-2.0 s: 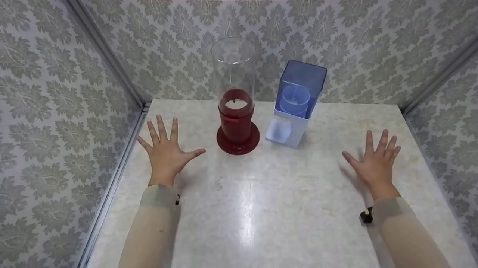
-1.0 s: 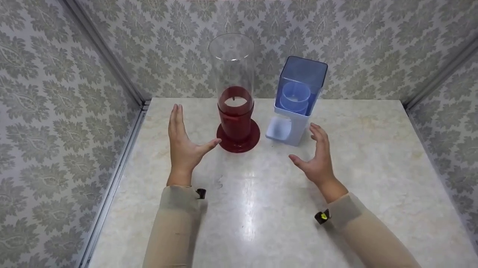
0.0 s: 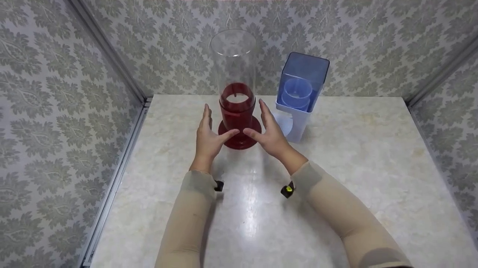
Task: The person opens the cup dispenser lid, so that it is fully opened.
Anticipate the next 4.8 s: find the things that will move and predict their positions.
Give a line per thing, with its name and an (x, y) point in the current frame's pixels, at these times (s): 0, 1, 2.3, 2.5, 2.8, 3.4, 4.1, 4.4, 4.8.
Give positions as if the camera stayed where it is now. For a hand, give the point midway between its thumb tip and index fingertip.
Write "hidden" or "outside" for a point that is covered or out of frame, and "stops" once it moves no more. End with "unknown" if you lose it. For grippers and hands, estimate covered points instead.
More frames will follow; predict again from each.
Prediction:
red cup dispenser base: (238, 117) (239, 117) (253, 142) (259, 148) (265, 155) (269, 162) stops
clear cylindrical dispenser lid: (235, 65) (235, 66) (255, 95) (262, 102) (271, 110) (279, 119) stops
left hand: (218, 115) (227, 110) (238, 133) (242, 136) (247, 142) (253, 152) stops
right hand: (249, 111) (247, 95) (264, 126) (265, 122) (273, 112) (273, 127) (273, 130) (272, 129) (269, 129)

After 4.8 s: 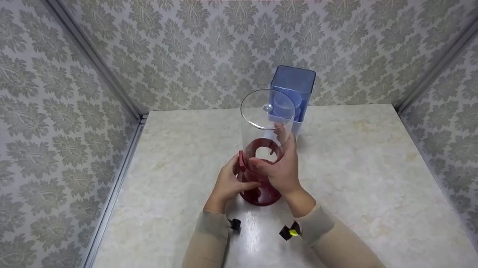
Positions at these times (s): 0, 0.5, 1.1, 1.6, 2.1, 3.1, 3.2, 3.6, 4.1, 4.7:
red cup dispenser base: (262, 173) (262, 174) (262, 173) (262, 174) (263, 173) (263, 173) (263, 174) (263, 173) (261, 172) (230, 161)
clear cylindrical dispenser lid: (266, 131) (265, 131) (264, 131) (276, 121) (323, 108) (350, 138) (350, 142) (358, 149) (380, 151) (394, 151)
left hand: (251, 165) (251, 167) (251, 167) (251, 167) (252, 167) (251, 167) (251, 167) (251, 167) (248, 165) (218, 156)
right hand: (261, 140) (261, 140) (261, 139) (271, 129) (311, 120) (339, 143) (340, 145) (352, 151) (375, 154) (389, 153)

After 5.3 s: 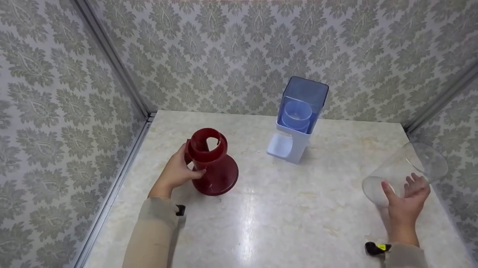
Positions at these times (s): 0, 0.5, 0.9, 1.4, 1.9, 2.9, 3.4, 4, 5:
pale blue square dispenser base: (291, 141) (291, 141) (291, 141) (291, 141) (291, 141) (291, 141) (290, 139) (289, 142) (286, 159)
translucent blue square dispenser lid: (302, 104) (302, 104) (302, 104) (302, 104) (302, 104) (302, 104) (301, 103) (300, 106) (297, 125)
left hand: (199, 156) (192, 153) (192, 154) (182, 156) (187, 159) (261, 131) (277, 117) (275, 122) (272, 143)
right hand: (396, 177) (392, 178) (393, 179) (410, 183) unknown

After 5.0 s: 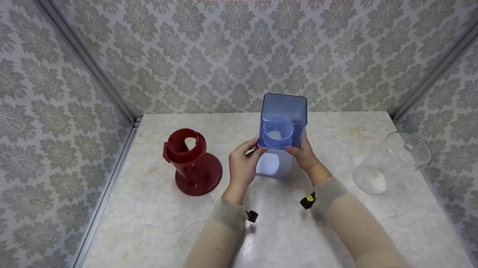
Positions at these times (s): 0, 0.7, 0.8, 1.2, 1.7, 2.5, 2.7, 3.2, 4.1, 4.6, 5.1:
pale blue square dispenser base: (275, 156) (274, 158) (275, 158) (275, 159) (275, 161) (277, 163) (277, 163) (275, 163) (273, 163) stops
translucent blue square dispenser lid: (282, 121) (283, 123) (283, 123) (283, 125) (282, 128) (283, 128) (282, 128) (279, 128) (277, 129) stops
left hand: (259, 140) (257, 141) (257, 141) (256, 140) (253, 136) (262, 147) (261, 146) (256, 147) (258, 155) (257, 155) (262, 160)
right hand: (286, 129) (285, 134) (285, 134) (284, 138) (281, 145) (292, 145) (291, 146) (284, 152) (286, 135) (283, 138) (282, 143)

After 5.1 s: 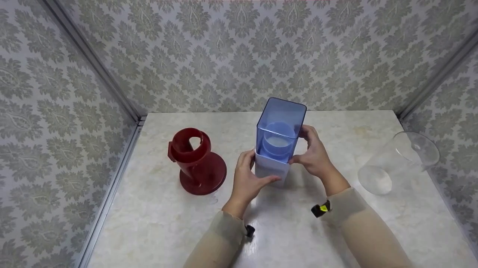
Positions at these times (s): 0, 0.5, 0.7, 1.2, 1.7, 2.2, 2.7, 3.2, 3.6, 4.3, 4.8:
translucent blue square dispenser lid: (280, 130) (278, 131) (279, 131) (280, 133) (280, 135) (281, 135) (281, 136) (280, 136) (297, 127) (337, 131) (338, 142)
right hand: (287, 142) (282, 145) (283, 144) (296, 127) (286, 125) (286, 127) (287, 127) (287, 128) (305, 122) (345, 124) (344, 135)

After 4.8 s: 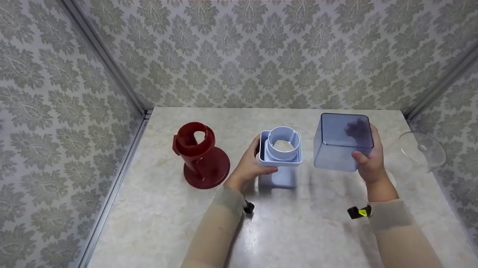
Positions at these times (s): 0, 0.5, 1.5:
translucent blue square dispenser lid: (342, 141) (334, 151) (326, 159)
right hand: (349, 133) (341, 145) (333, 155)

